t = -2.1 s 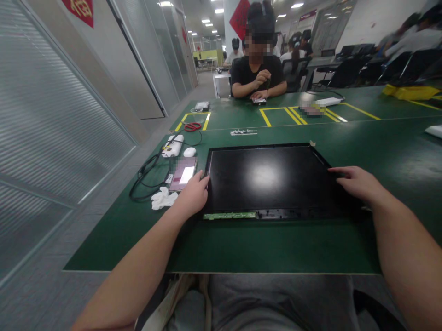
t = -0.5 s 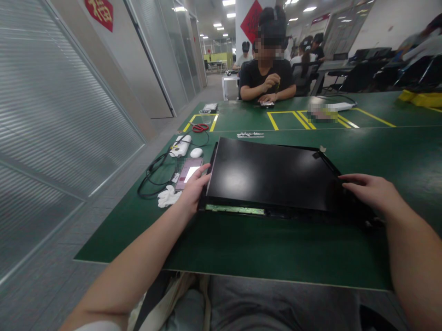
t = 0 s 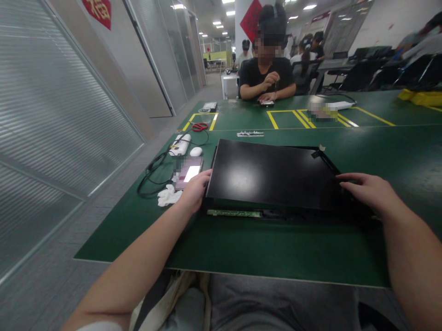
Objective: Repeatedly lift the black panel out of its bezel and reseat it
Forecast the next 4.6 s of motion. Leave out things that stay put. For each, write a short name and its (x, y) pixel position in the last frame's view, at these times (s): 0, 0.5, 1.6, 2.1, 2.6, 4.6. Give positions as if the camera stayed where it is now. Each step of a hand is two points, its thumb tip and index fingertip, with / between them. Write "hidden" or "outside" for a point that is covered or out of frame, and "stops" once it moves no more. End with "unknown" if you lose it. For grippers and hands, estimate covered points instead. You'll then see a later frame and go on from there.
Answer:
flat black display panel: (275, 174) (275, 175) (276, 170) (280, 166) (297, 164) hidden
left hand: (219, 177)/(222, 171) (226, 182)/(222, 176) (223, 179)/(222, 168) (221, 175)/(220, 164) (219, 172)/(220, 173) (173, 168)/(174, 158)
right hand: (339, 183)/(336, 181) (339, 183)/(335, 181) (339, 179)/(339, 173) (349, 173)/(347, 168) (382, 164)/(360, 160) unknown

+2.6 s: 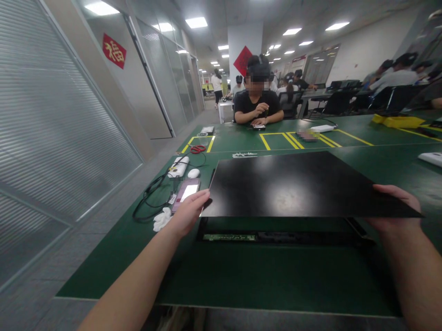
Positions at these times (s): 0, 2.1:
left hand: (216, 194)/(217, 195) (172, 191)/(173, 181)

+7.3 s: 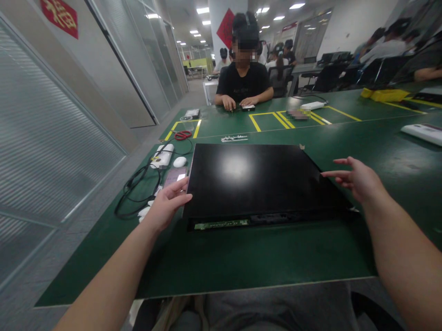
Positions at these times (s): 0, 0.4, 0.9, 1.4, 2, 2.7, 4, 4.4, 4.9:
left hand: (196, 196)/(198, 178) (196, 196)/(199, 180) (201, 196)/(203, 182) (205, 198)/(205, 186) (208, 198)/(205, 185) (208, 198)/(204, 180) (207, 205)/(204, 178) (205, 205)/(206, 183) (200, 203)/(203, 186)
right hand: (344, 161)/(334, 163) (344, 160)/(335, 163) (338, 160)/(329, 165) (329, 164)/(322, 168) (323, 170)/(320, 172) (321, 172)/(320, 174) (323, 174)/(322, 176) stops

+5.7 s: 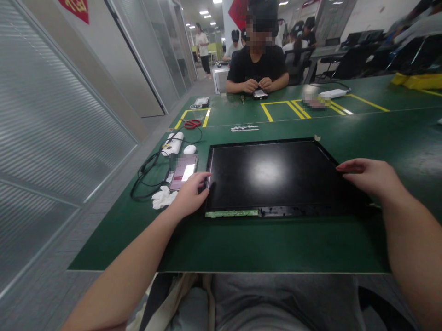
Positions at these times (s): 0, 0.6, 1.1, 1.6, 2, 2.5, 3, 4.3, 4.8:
left hand: (209, 190)/(213, 177) (228, 227)/(234, 188) (229, 223)/(239, 198) unknown
right hand: (343, 176)/(338, 171) (345, 175)/(337, 171) (341, 173)/(335, 171) (325, 171)/(316, 161) (324, 179)/(313, 168) (331, 173)/(321, 166) (341, 173)/(338, 169) unknown

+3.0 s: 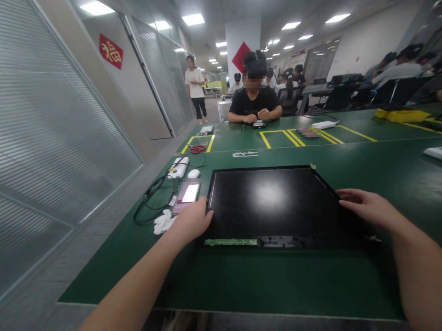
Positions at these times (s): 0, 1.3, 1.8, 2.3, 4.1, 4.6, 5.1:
flat black display panel: (273, 200) (272, 195) (273, 197) (273, 199) hidden (383, 171) (386, 175)
left hand: (210, 210)/(207, 205) (220, 200)/(206, 188) (216, 203)/(215, 196) (226, 206)/(217, 197) (215, 192)/(229, 199) (241, 254)/(247, 228) (241, 254)/(249, 241)

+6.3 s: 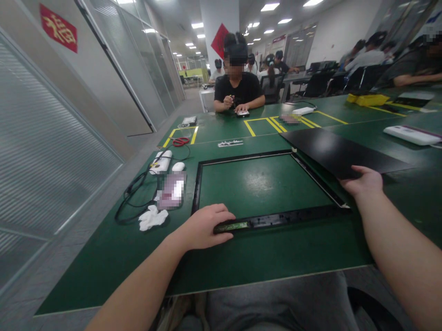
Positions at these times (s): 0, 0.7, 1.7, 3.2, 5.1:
flat black display panel: (338, 152) (351, 148) (257, 175) (255, 184) (254, 183)
left hand: (230, 236)/(235, 224) (230, 233)/(235, 221) (187, 186)/(190, 170) (200, 185)/(192, 182) (200, 183)/(198, 180)
right hand: (351, 170)/(354, 160) (360, 161)/(368, 158) unknown

